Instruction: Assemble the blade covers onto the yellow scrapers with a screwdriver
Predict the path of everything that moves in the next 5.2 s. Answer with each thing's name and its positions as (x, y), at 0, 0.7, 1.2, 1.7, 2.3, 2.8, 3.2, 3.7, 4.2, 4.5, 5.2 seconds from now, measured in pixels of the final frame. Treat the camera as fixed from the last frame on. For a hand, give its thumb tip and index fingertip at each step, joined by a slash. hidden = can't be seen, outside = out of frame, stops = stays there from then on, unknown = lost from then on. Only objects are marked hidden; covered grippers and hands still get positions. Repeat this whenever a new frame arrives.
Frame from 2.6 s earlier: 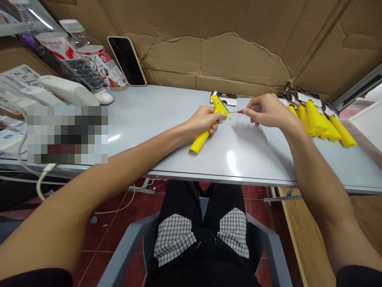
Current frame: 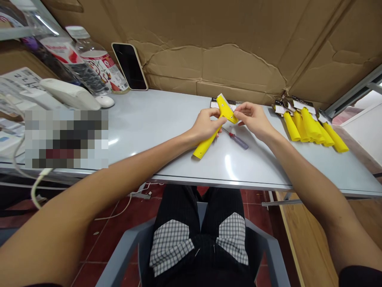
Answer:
yellow scraper: (215, 129) (204, 116) (201, 110) (201, 108) (215, 114) (208, 123) (212, 127) (208, 124) (209, 124) (206, 118) (209, 119)
small screwdriver with clear purple handle: (235, 139) (232, 142) (227, 136) (250, 119) (251, 120) (250, 120) (251, 120) (242, 122) (237, 124) (231, 128) (239, 125)
left hand: (226, 119)/(227, 119) (215, 101)/(213, 102) (211, 94)/(208, 94) (215, 101)/(207, 93) (214, 119)/(223, 114) (226, 111)/(220, 106) (222, 113)/(225, 112) (217, 111)/(217, 106) (216, 111)/(214, 107) (212, 101)/(208, 96) (215, 105)/(213, 100)
right hand: (231, 115)/(236, 114) (228, 140)/(225, 139) (228, 137)/(223, 139) (249, 121)/(245, 122) (249, 121)/(246, 121) (248, 120)/(244, 121) (247, 121)/(243, 121) (237, 121)/(234, 120) (231, 125)/(226, 124) (225, 127)/(220, 128) (237, 118)/(232, 120)

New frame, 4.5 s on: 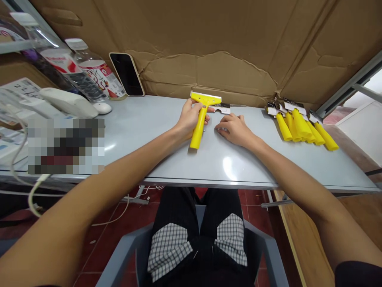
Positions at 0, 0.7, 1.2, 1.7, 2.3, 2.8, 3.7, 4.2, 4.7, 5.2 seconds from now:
yellow scraper: (201, 121) (203, 123) (208, 138) (207, 138) (206, 130) (208, 132) (208, 139) stops
small screwdriver with clear purple handle: (226, 130) (234, 127) (237, 122) (237, 122) (238, 130) (243, 112) (238, 119) stops
left hand: (206, 105)/(202, 100) (209, 109)/(207, 104) (224, 127)/(224, 126) (223, 127)/(223, 125) (209, 116)/(210, 113) (213, 118)/(211, 114) (217, 125)/(215, 122) stops
right hand: (220, 130)/(215, 130) (231, 120)/(226, 122) (224, 122)/(224, 122) (224, 120)/(225, 119) (235, 133)/(233, 127) (242, 119)/(236, 113) (236, 122)/(228, 121) stops

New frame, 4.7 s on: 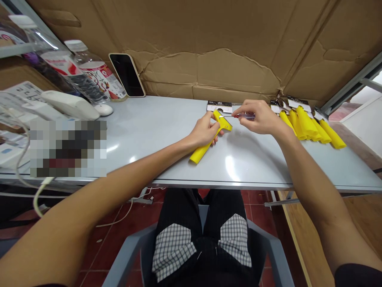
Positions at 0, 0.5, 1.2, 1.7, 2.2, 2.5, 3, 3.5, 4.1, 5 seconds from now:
right hand: (240, 120)/(231, 118) (239, 121)/(230, 118) (236, 117)/(238, 112) (234, 113)/(237, 113) (235, 118)/(235, 112) (233, 116)/(234, 109) (234, 118)/(234, 110) (231, 108)/(240, 115) (232, 113)/(234, 109) (238, 110)/(240, 111)

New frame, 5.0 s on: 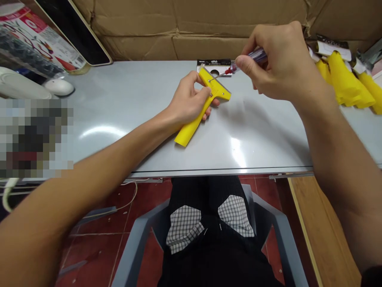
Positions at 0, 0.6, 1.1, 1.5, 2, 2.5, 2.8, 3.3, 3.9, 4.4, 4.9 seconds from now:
small screwdriver with clear purple handle: (244, 63) (241, 69) (242, 67) (240, 64) (240, 66) (238, 68) (237, 69) (245, 61) (241, 63) stops
left hand: (211, 90)/(207, 84) (218, 90)/(207, 85) (214, 89)/(207, 84) (216, 88)/(209, 82) (218, 88)/(211, 81) (216, 84)/(209, 78) (215, 83)/(207, 85) (212, 85)/(207, 86) stops
right hand: (241, 64)/(243, 65) (245, 50)/(253, 65) (242, 53)/(248, 65) (244, 52)/(238, 59) (239, 53)/(244, 69) unknown

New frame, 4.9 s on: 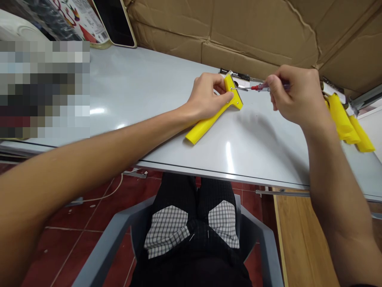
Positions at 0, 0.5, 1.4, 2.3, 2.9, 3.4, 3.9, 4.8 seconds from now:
right hand: (264, 83)/(266, 92) (261, 89)/(261, 91) (255, 88)/(260, 95) (261, 84)/(265, 84) (259, 88)/(266, 86) (262, 89)/(260, 90) (261, 85)/(263, 84) unknown

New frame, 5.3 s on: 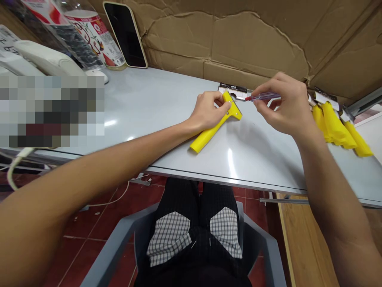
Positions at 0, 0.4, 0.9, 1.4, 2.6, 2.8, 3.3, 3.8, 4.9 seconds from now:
left hand: (229, 106)/(225, 107) (227, 105)/(222, 109) (225, 103)/(222, 110) (225, 100)/(220, 111) (225, 98)/(221, 108) (223, 98)/(218, 109) (225, 98)/(219, 108) (226, 97)/(220, 108) (232, 98)/(225, 107)
right hand: (253, 101)/(251, 100) (252, 98)/(259, 95) (251, 100)/(263, 97) (252, 98)/(259, 99) (250, 98)/(262, 97) (249, 100)/(260, 100) (249, 103)/(255, 103) (255, 90)/(259, 96) (251, 95)/(260, 99)

